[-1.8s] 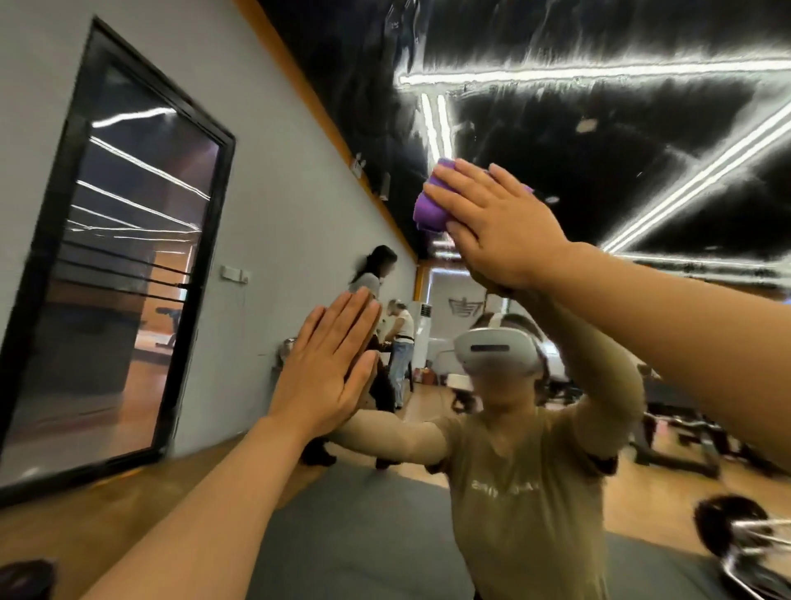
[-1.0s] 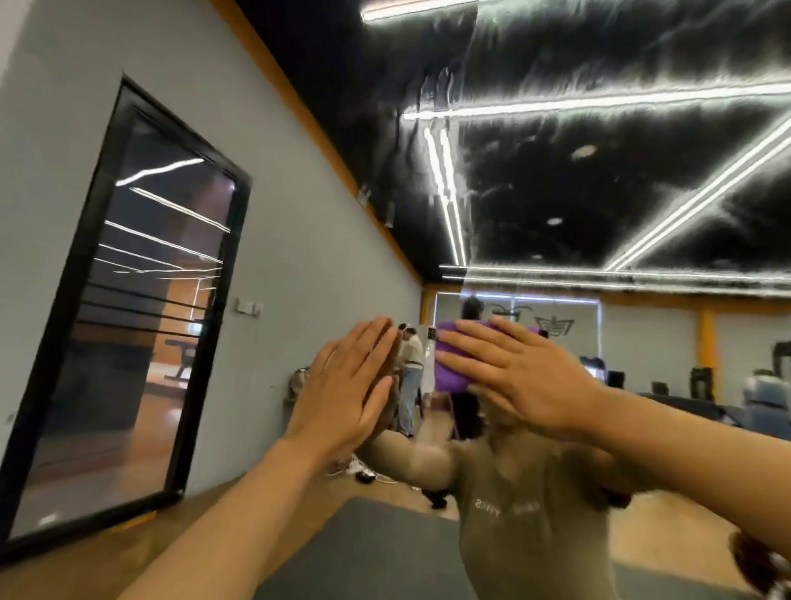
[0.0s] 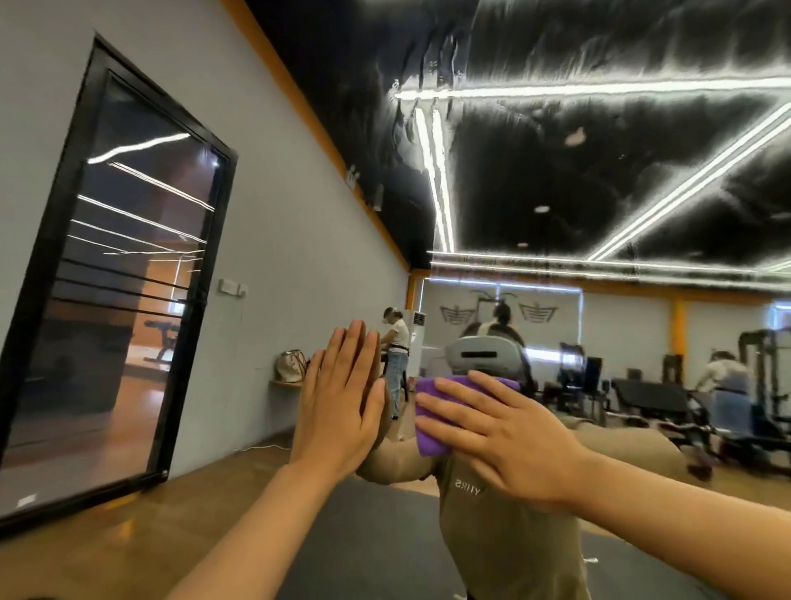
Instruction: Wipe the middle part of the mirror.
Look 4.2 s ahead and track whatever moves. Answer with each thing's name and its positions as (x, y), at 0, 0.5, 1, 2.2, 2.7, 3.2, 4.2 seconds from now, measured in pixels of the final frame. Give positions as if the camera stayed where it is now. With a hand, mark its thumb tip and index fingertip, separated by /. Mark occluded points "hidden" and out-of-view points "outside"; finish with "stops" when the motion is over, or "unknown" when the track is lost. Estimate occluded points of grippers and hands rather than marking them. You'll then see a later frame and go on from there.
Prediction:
purple cloth: (457, 412) (486, 246) (440, 542) (458, 542) (486, 548) (565, 455) (628, 441)
left hand: (381, 377)/(369, 325) (384, 402)/(375, 349) (382, 452)/(370, 395) (391, 478)/(367, 418) (411, 481)/(365, 426) (460, 514)/(414, 450) (478, 530)/(417, 452)
right hand: (456, 447)/(418, 407) (473, 271)/(460, 231) (450, 594)/(400, 538) (457, 584)/(417, 530) (483, 587)/(444, 531) (560, 486)/(529, 433) (621, 470)/(601, 407)

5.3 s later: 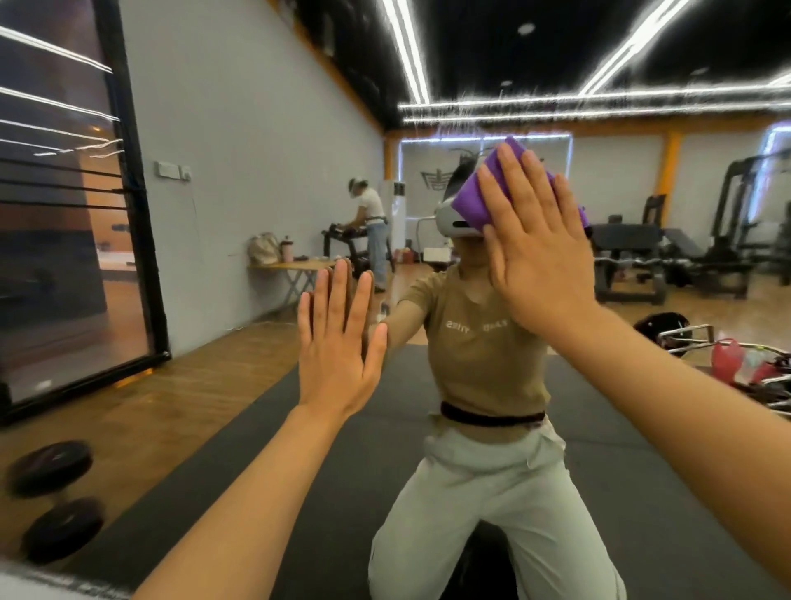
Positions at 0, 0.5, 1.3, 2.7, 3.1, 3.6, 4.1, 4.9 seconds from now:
purple cloth: (509, 195) (472, 435) (548, 372) (654, 376) (719, 189) (686, 435) (770, 198) (711, 326)
left hand: (376, 319)/(358, 267) (393, 322)/(357, 268) (423, 324)/(414, 275) (495, 339)/(456, 283) (494, 339)/(454, 282) (496, 340)/(456, 283) (496, 341)/(453, 285) (498, 353)/(458, 295)
right hand: (494, 220)/(498, 161) (474, 463)/(435, 426) (536, 406)/(519, 357) (631, 406)/(638, 352) (693, 226)/(718, 158) (656, 455)/(656, 406) (735, 223)/(786, 158) (682, 354)/(695, 297)

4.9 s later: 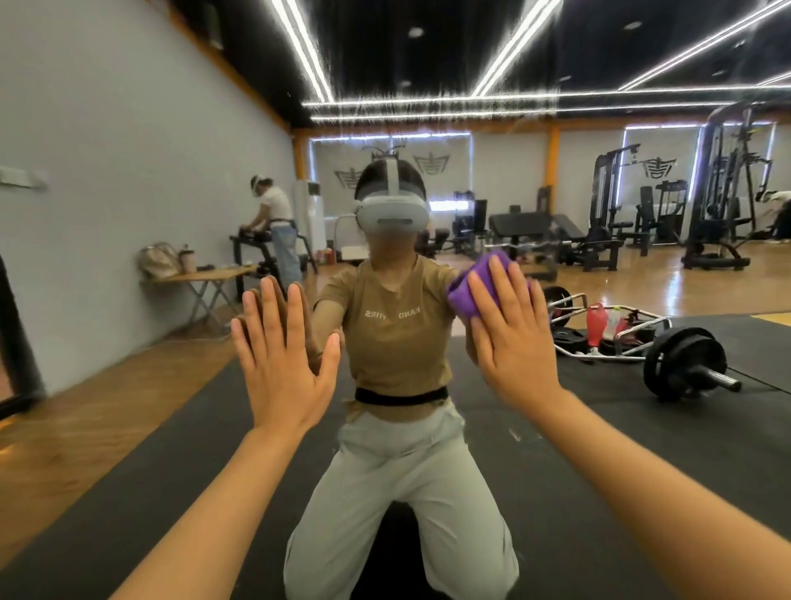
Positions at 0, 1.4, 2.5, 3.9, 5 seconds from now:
purple cloth: (492, 288) (501, 420) (501, 499) (512, 522) (501, 497)
left hand: (331, 333)/(287, 283) (355, 400)/(317, 359) stops
right hand: (477, 314)/(477, 266) (478, 439)/(495, 397) (479, 514)/(494, 470) (495, 545)/(501, 499) (495, 517)/(477, 482)

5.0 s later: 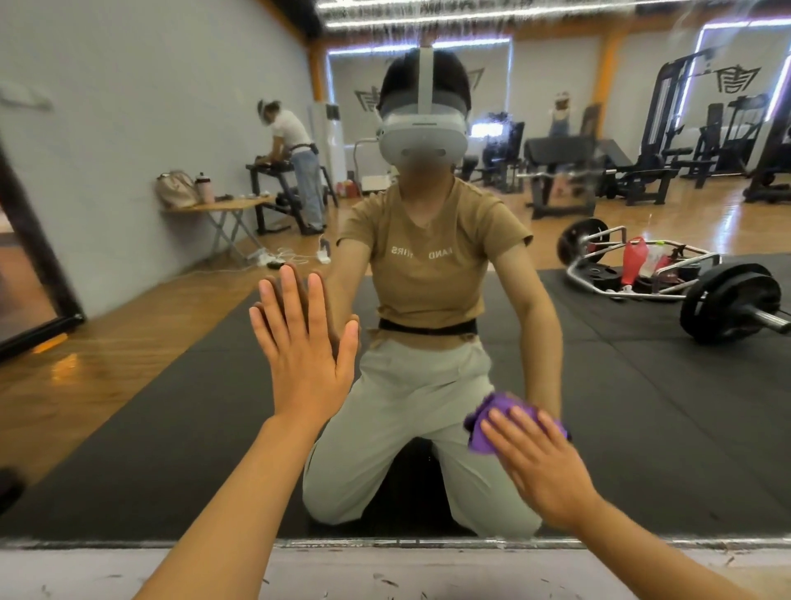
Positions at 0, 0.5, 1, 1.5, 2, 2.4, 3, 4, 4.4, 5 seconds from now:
purple cloth: (509, 426) (477, 405) (502, 258) (455, 453) (439, 337) (432, 431) (402, 447) (357, 482) (313, 257) (329, 445)
left hand: (349, 318)/(304, 272) (347, 318)/(303, 270) (348, 318)/(302, 270) (346, 317)/(302, 268) (340, 320)/(299, 271) (336, 333)/(308, 283) (308, 358)/(288, 309) (274, 393)/(247, 350) (254, 395)/(224, 355) (239, 395)/(214, 350)
right hand: (502, 445)/(484, 410) (476, 434)/(445, 401) (491, 293)/(483, 242) (477, 466)/(427, 443) (433, 370)/(406, 332) (442, 455)/(399, 423) (408, 475)/(366, 446) (358, 510)/(317, 486) (306, 277)/(292, 233) (338, 469)/(288, 445)

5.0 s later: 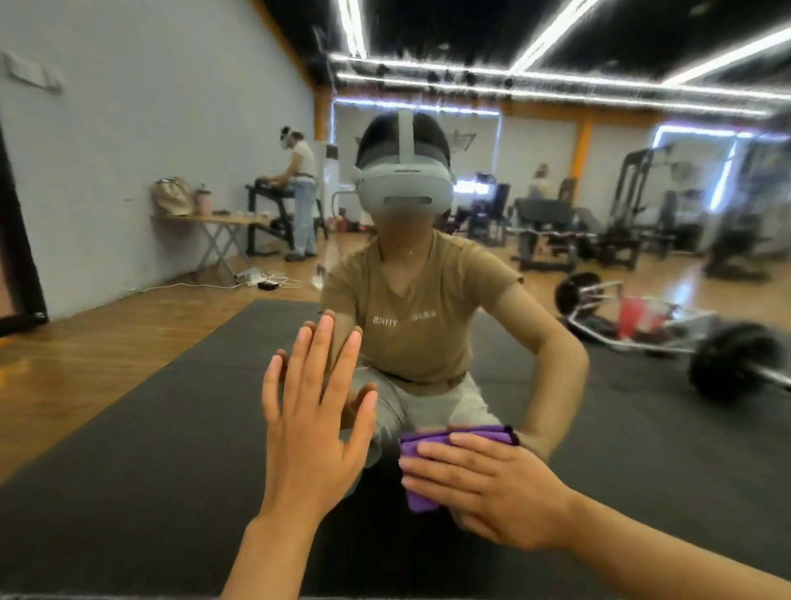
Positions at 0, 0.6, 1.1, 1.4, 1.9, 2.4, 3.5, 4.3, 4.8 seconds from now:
purple cloth: (452, 466) (452, 315) (417, 382) (439, 205) (389, 456) (351, 381) (304, 487) (260, 393) (204, 213)
left hand: (367, 387)/(348, 324) (350, 388)/(322, 323) (326, 391)/(292, 327) (319, 390)/(286, 326) (302, 386)/(263, 325) (250, 387)/(208, 324) (168, 399)/(137, 344) (129, 410)/(92, 355) (113, 419)/(86, 357)
right hand: (458, 500)/(406, 463) (429, 359)/(409, 296) (405, 418)/(365, 369) (414, 237)/(411, 169) (389, 495)/(336, 460) (344, 422)/(297, 372) (322, 516)/(248, 490) (270, 434)/(199, 389) (197, 249)/(160, 179)

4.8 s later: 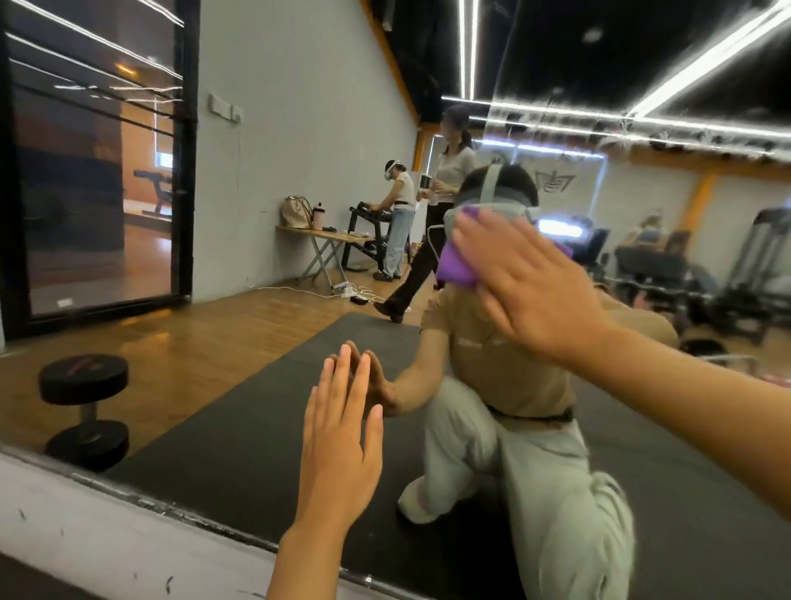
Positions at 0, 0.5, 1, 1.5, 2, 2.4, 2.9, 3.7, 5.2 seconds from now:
purple cloth: (489, 251) (452, 440) (508, 309) (430, 512) (490, 420) (427, 559) (518, 430) (537, 455) outside
left hand: (380, 404)/(362, 350) (384, 410)/(363, 353) (392, 428)/(362, 372) (385, 440)/(358, 388) (386, 451)/(354, 398) (389, 459)/(349, 411) (404, 466)/(352, 415) (430, 467)/(354, 415) (481, 491)/(468, 440)
right hand: (476, 279)/(460, 221) (449, 477)/(410, 430) (487, 331)/(489, 281) (435, 547)/(396, 501) (472, 436)/(475, 394) (410, 596)/(389, 548) (505, 446)/(511, 408) (525, 475)/(537, 433) outside/(529, 599)

